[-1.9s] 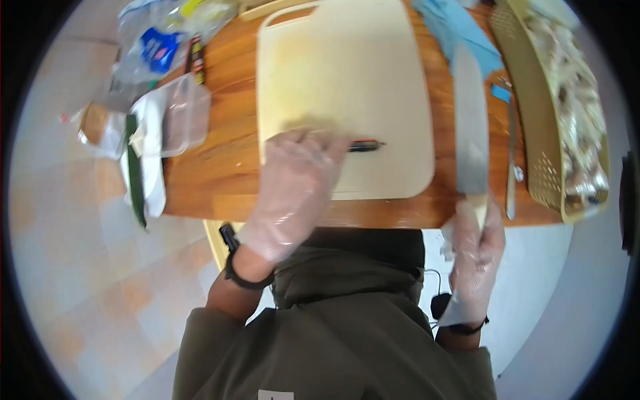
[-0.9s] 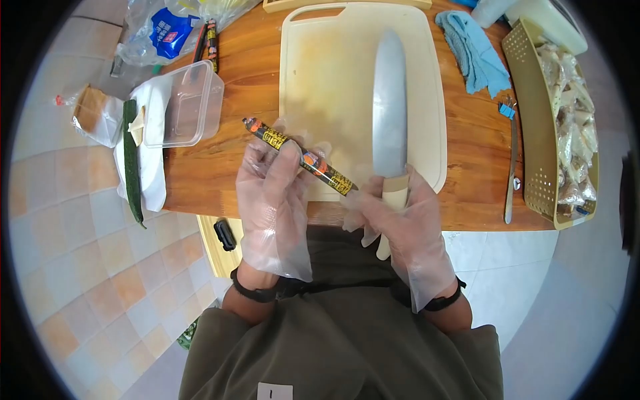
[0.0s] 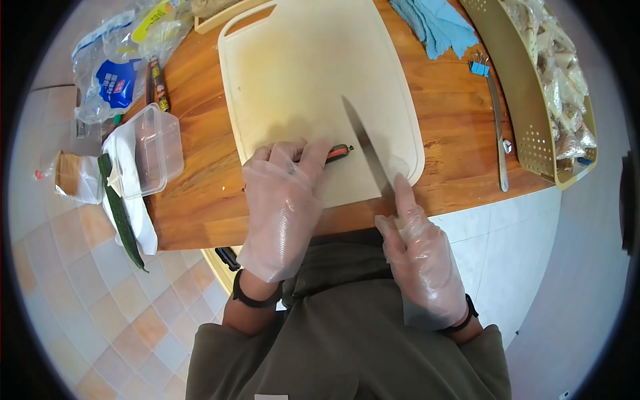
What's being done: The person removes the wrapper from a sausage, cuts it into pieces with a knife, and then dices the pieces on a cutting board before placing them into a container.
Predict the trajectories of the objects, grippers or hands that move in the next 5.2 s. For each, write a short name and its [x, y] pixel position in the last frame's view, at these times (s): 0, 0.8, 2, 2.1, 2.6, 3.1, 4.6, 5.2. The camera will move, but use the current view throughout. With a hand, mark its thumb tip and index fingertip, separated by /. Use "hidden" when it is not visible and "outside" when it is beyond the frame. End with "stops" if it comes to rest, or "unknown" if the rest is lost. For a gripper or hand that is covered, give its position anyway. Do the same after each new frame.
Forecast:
sausage in black wrapper: [299, 165] [303, 165] [308, 166] [307, 163] [269, 171] [266, 193] [249, 172] [256, 179]
kitchen knife with cream handle: [382, 180] [362, 178] [370, 165] [399, 152] [398, 117] [392, 129] stops
left hand: [317, 175]/[327, 147] [333, 165]/[309, 143] [316, 172]/[308, 150] [318, 174]/[313, 147] [288, 178]/[268, 147] [300, 197]/[270, 160] [275, 186]/[253, 146] [284, 188]/[259, 136]
right hand: [387, 231]/[396, 174] [375, 233]/[376, 182] [384, 236]/[386, 182] [397, 206]/[407, 153] [414, 160]/[406, 124] [332, 185]/[330, 184] [253, 123]/[249, 147] [260, 129]/[256, 157]

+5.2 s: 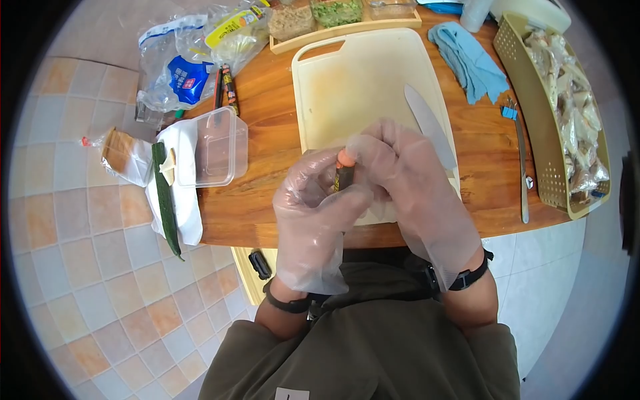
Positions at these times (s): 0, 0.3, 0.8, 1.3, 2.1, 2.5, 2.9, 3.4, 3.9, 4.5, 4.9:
left hand: [358, 192]/[344, 149] [352, 189]/[336, 148] [349, 180]/[343, 149] [340, 182]/[342, 148] [347, 188]/[332, 154] [348, 183]/[337, 152] [348, 176]/[335, 148] [347, 175]/[340, 148] [353, 181]/[354, 150] [356, 179]/[346, 150] [357, 179]/[347, 145]
right hand: [359, 141]/[346, 162] [364, 135]/[347, 162] [361, 137]/[344, 156] [360, 137]/[351, 159] [354, 150]/[350, 165] [354, 154]/[345, 165] [353, 153]/[363, 172] [353, 151]/[362, 168] [382, 128]/[383, 143] [363, 145]/[360, 158] [367, 156]/[365, 162]

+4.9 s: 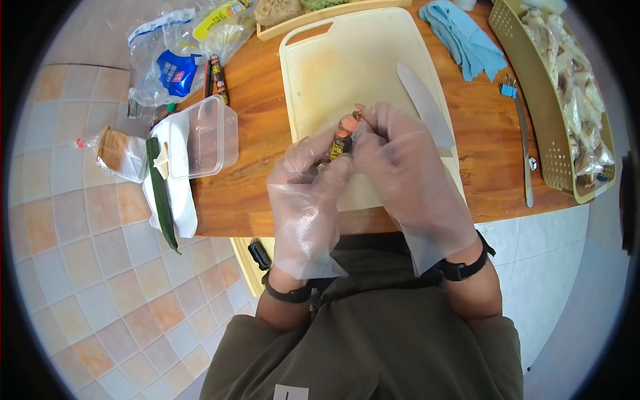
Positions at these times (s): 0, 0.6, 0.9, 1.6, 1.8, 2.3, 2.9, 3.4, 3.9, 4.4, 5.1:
sausage in black wrapper: [337, 156] [335, 162] [340, 171] [338, 154] [339, 155] [344, 145] [348, 152] [345, 145] [347, 151] [356, 161] [317, 139]
left hand: [345, 159]/[334, 124] [333, 151]/[329, 125] [327, 157]/[345, 136] [340, 149]/[332, 121] [348, 154]/[340, 121] [346, 159]/[339, 134] [341, 157]/[358, 136] [341, 157]/[335, 129] [356, 163]/[338, 129] [345, 166]/[356, 142] [320, 141]/[314, 113]
right hand: [354, 133]/[353, 141] [352, 137]/[347, 125] [356, 144]/[355, 152] [356, 137]/[350, 150] [359, 143]/[354, 153] [367, 128]/[348, 122] [371, 131]/[360, 149] [362, 136]/[360, 148] [371, 150]/[358, 146] [375, 146]/[364, 163] [384, 138]/[385, 154]

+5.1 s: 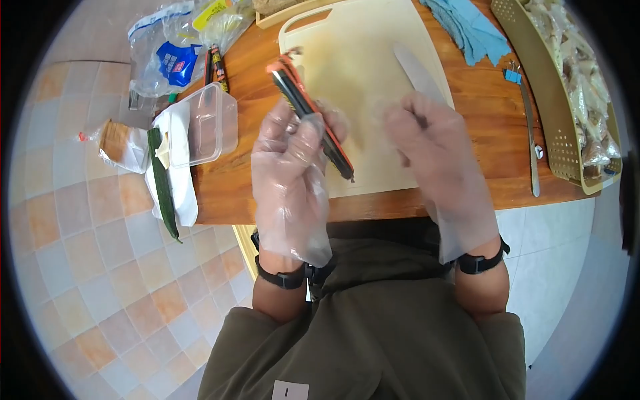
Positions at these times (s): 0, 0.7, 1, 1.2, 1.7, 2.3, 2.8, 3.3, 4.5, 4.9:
sausage in black wrapper: [312, 119] [310, 129] [324, 131] [330, 135] [336, 131] [333, 136] [338, 139] [323, 139] [376, 151] [391, 174]
left hand: [314, 121]/[310, 94] [293, 118]/[299, 106] [334, 135]/[333, 116] [335, 142]/[342, 120] [350, 148]/[347, 115] [355, 154]/[347, 122] [359, 154]/[349, 124] [338, 143]/[340, 127] [396, 179]/[387, 155] [409, 194]/[396, 155]
right hand: [382, 117]/[384, 135] [356, 185]/[361, 182] [360, 187]/[364, 183] [365, 192]/[368, 192] [369, 189]/[371, 194] [370, 188]/[367, 197] [378, 173]/[372, 188] [391, 165]/[388, 179] [531, 222]/[521, 234] [424, 229]/[422, 212]

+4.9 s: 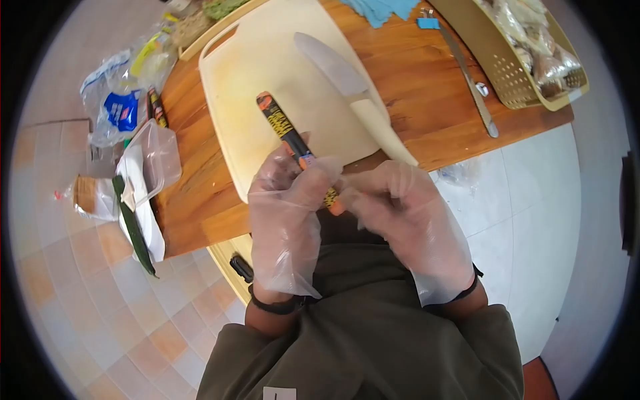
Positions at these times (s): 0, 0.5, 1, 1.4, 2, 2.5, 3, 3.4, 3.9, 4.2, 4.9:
sausage in black wrapper: [301, 153] [294, 168] [290, 173] [284, 173] [293, 175] [278, 176] [296, 173] [294, 173] [283, 171] [293, 175] [300, 175]
left hand: [322, 167]/[309, 135] [302, 181]/[307, 145] [306, 191]/[300, 147] [302, 185]/[294, 148] [299, 189]/[302, 148] [287, 192]/[295, 151] [310, 191]/[309, 155] [317, 201]/[315, 160] [315, 205]/[308, 156] [323, 214]/[307, 152] [331, 219]/[311, 161]
right hand: [351, 200]/[349, 184] [342, 181]/[337, 193] [341, 176]/[330, 181] [322, 194]/[324, 204] [326, 205]/[333, 205] [312, 205]/[312, 204] [320, 214]/[326, 214] [318, 206]/[334, 202] [329, 199]/[336, 207] [324, 210]/[329, 207] [323, 220]/[339, 205]

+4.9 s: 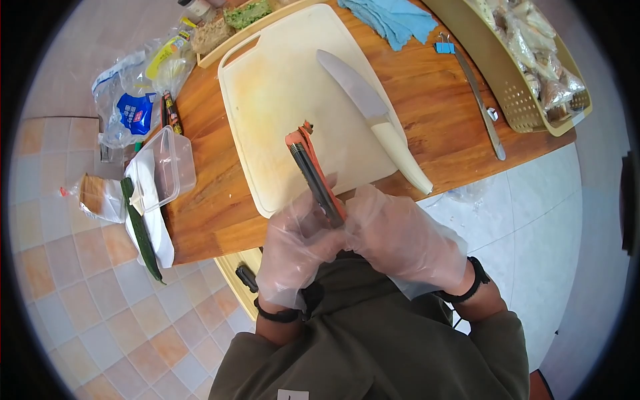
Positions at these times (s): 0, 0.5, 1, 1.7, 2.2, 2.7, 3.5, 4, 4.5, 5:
sausage in black wrapper: [321, 192] [331, 186] [336, 187] [341, 183] [341, 185] [340, 182] [324, 186] [333, 187] [336, 189] [331, 183]
left hand: [349, 236]/[331, 179] [349, 234]/[338, 183] [350, 234]/[344, 184] [362, 226]/[351, 187] [362, 222]/[350, 189] [354, 218]/[351, 188] [347, 228]/[332, 189] [360, 234]/[348, 187] [356, 227]/[348, 191] [361, 215]/[346, 175]
right hand: [341, 236]/[357, 222] [349, 222]/[353, 217] [362, 220]/[349, 211] [353, 230]/[356, 213] [349, 226]/[357, 210] [371, 202]/[365, 222] [346, 220]/[353, 224] [347, 220]/[361, 225] [346, 224]/[361, 221] [352, 222]/[358, 215]

